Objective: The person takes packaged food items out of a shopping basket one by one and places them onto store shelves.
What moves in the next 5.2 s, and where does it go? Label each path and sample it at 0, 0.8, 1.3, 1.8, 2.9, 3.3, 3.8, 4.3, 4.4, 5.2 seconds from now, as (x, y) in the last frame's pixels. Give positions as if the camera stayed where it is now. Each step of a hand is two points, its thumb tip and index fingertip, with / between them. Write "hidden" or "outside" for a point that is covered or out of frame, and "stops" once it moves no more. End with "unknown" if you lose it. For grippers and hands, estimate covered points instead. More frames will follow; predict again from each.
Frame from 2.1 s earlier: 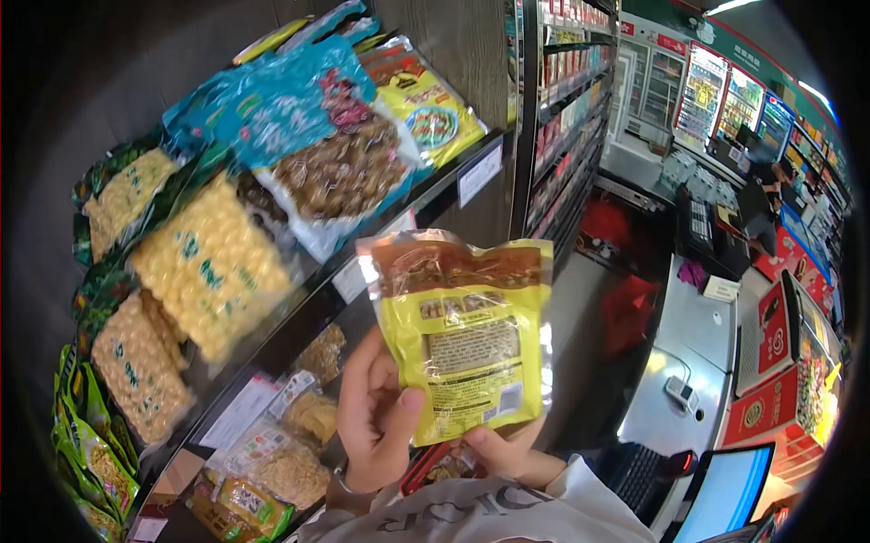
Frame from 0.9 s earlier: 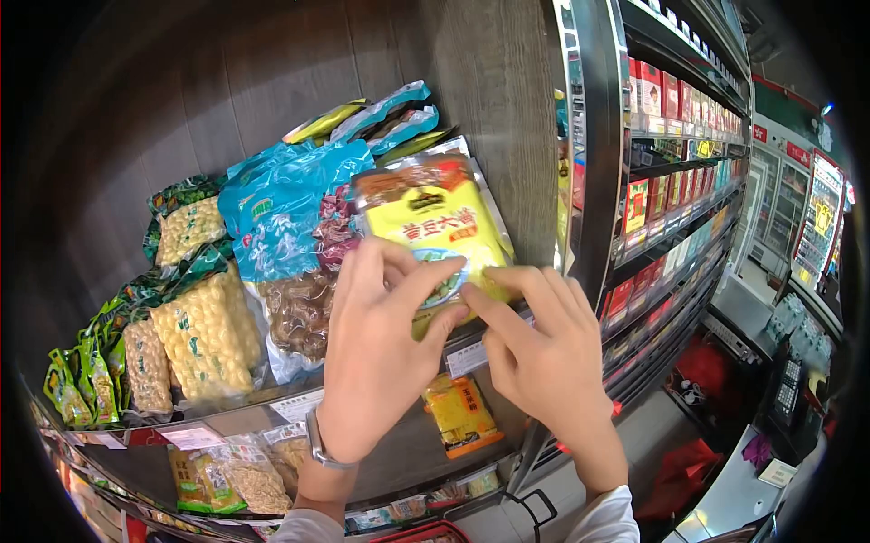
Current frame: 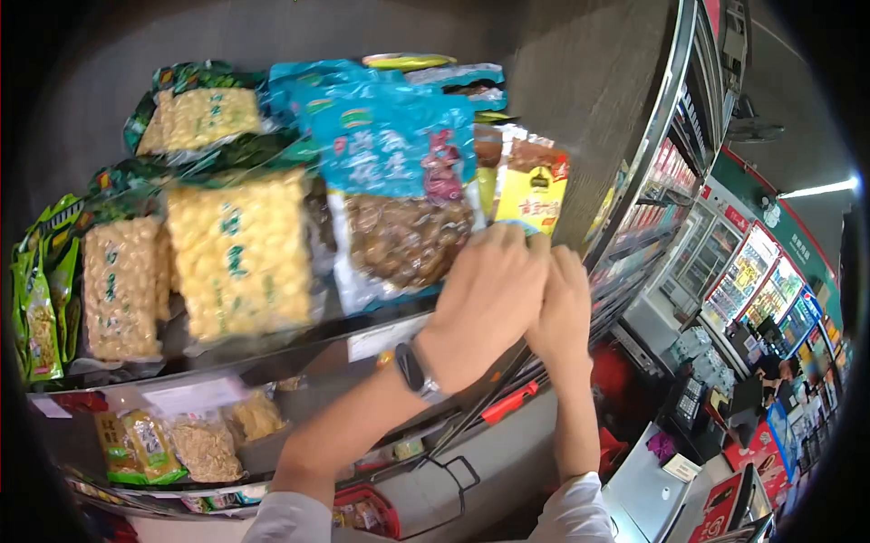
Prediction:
white and orange spouted sauce pouch: hidden hidden (369, 513) (369, 513) (345, 531) outside outside hidden hidden hidden
left hand: (526, 276)/(524, 255) (295, 535)/(304, 533) outside (341, 535)/(341, 538) (331, 529)/(333, 531) outside outside unknown
right hand: (532, 282)/(537, 272) (406, 531)/(416, 519) outside outside outside outside outside unknown

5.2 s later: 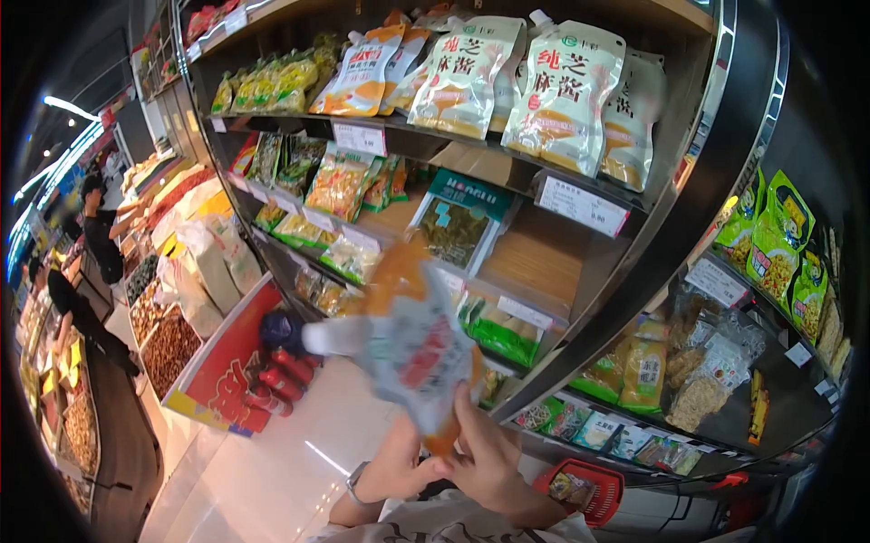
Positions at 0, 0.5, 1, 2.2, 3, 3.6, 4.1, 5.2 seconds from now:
white and orange spouted sauce pouch: (408, 346) (322, 195) (320, 57) (344, 65) hidden hidden hidden hidden
left hand: (450, 463)/(451, 386) (315, 264)/(344, 249) (322, 101)/(316, 84) (306, 93)/(300, 70) (449, 484)/(457, 489) (592, 481)/(596, 482) (598, 487)/(601, 490) (539, 501)/(536, 495)
right hand: (441, 436)/(458, 386) (374, 284)/(373, 227) (343, 107)/(342, 80) (362, 146)/(337, 112) (453, 532)/(469, 525) (582, 530)/(598, 522) (544, 540)/outside (543, 524)/(544, 542)

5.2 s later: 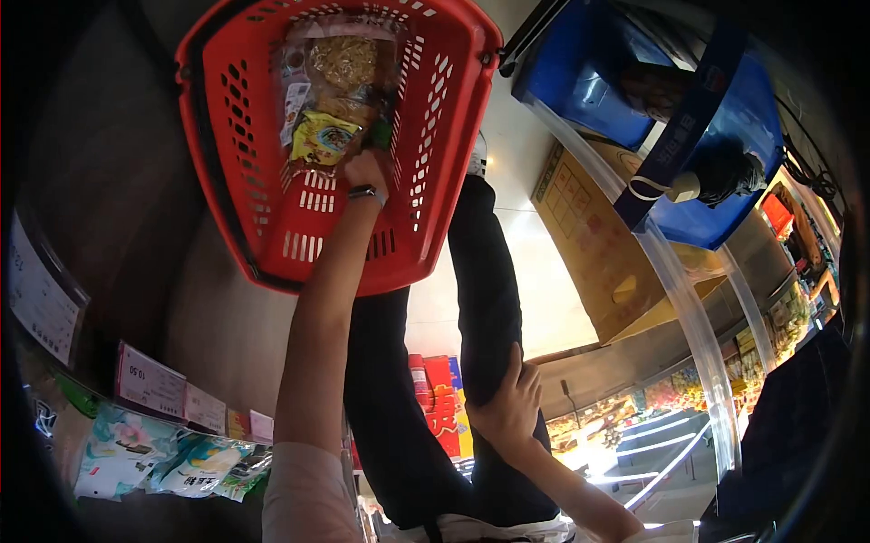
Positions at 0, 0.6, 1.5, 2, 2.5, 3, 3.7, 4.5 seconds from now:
white and green pickled garlic pouch: (382, 125) (407, 257) hidden hidden hidden hidden hidden hidden
left hand: (387, 154)/(374, 165) (413, 289)/(404, 282) unknown
right hand: (465, 394)/(521, 346) (489, 405)/(533, 358) unknown

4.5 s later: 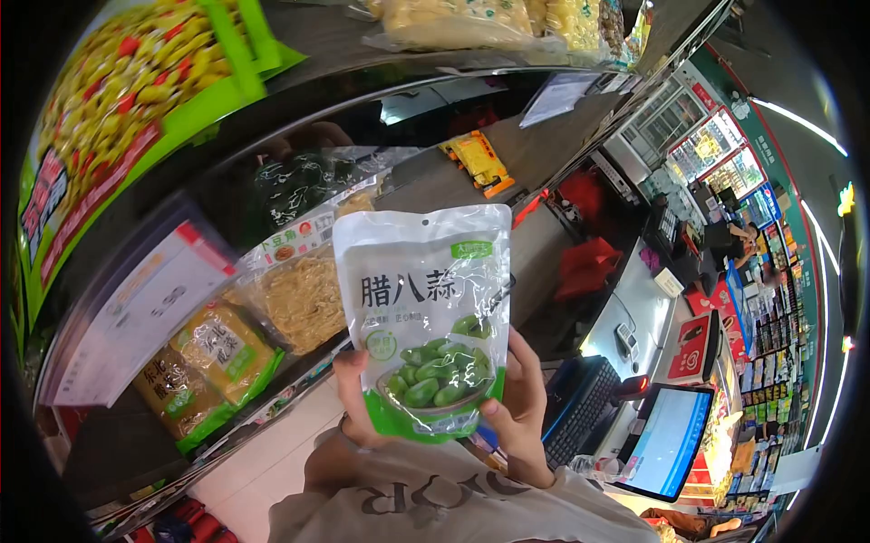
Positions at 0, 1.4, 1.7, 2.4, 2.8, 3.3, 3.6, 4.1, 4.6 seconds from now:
white and green pickled garlic pouch: (426, 323) (488, 183) stops
left hand: (348, 345)/(405, 311) (484, 203)/(471, 191) (475, 209)/(473, 180) (432, 321)/(429, 296) (383, 366)/(384, 344) (385, 385)/(384, 376) (385, 379)/(382, 370) (392, 354)/(392, 349) (392, 370)/(396, 370)
right hand: (475, 404)/(502, 333) (496, 196)/(500, 179) (484, 203)/(493, 194) (460, 332)/(469, 314) (402, 434)/(424, 431) (389, 448)/(414, 443) (392, 445)/(416, 440) (404, 432)/(426, 428) (406, 430)/(426, 426)

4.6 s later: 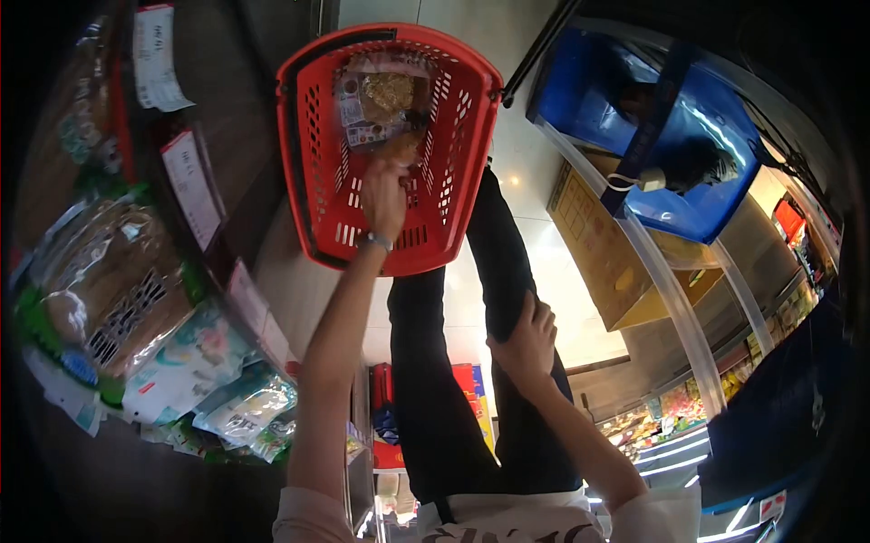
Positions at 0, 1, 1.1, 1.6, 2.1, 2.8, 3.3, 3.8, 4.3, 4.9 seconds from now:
clear pack of pickled yellow peppers: (390, 147) (421, 542) outside hidden hidden hidden hidden hidden hidden hidden
left hand: (392, 183)/(401, 173) outside unknown
right hand: (496, 337)/(533, 295) outside/(482, 528) outside unknown

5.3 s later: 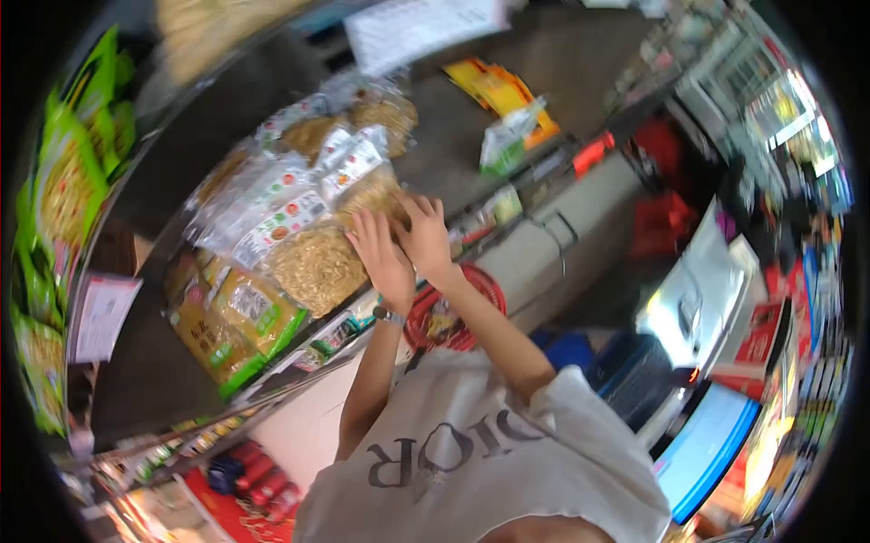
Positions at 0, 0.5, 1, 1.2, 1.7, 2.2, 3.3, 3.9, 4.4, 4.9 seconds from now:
clear pack of pickled yellow peppers: (363, 186) (377, 207) (377, 207) (377, 207) (377, 207) (377, 207) (377, 207) (377, 207) (377, 207) hidden
clear pack of pickled beans: hidden (464, 301) (464, 301) (464, 301) (464, 301) (461, 300) (466, 314) (524, 252) (456, 273) (390, 255)
left hand: (388, 242)/(382, 211) (412, 334)/(427, 322) (428, 356)/(434, 354) (441, 345)/(444, 345) (437, 307)/(438, 309) (447, 301)/(446, 305) (466, 316)/(456, 322) (438, 308)/(436, 254) (413, 336)/(419, 307) (416, 371)/(399, 281)
right hand: (399, 221)/(399, 194) (487, 333)/(485, 321) (453, 394)/(451, 388) (452, 388)/(461, 382) (457, 374)/(463, 370) (458, 370)/(462, 366) (465, 336)/(476, 320) (524, 310)/(521, 291) (473, 342)/(469, 312) (401, 361)/(424, 302)

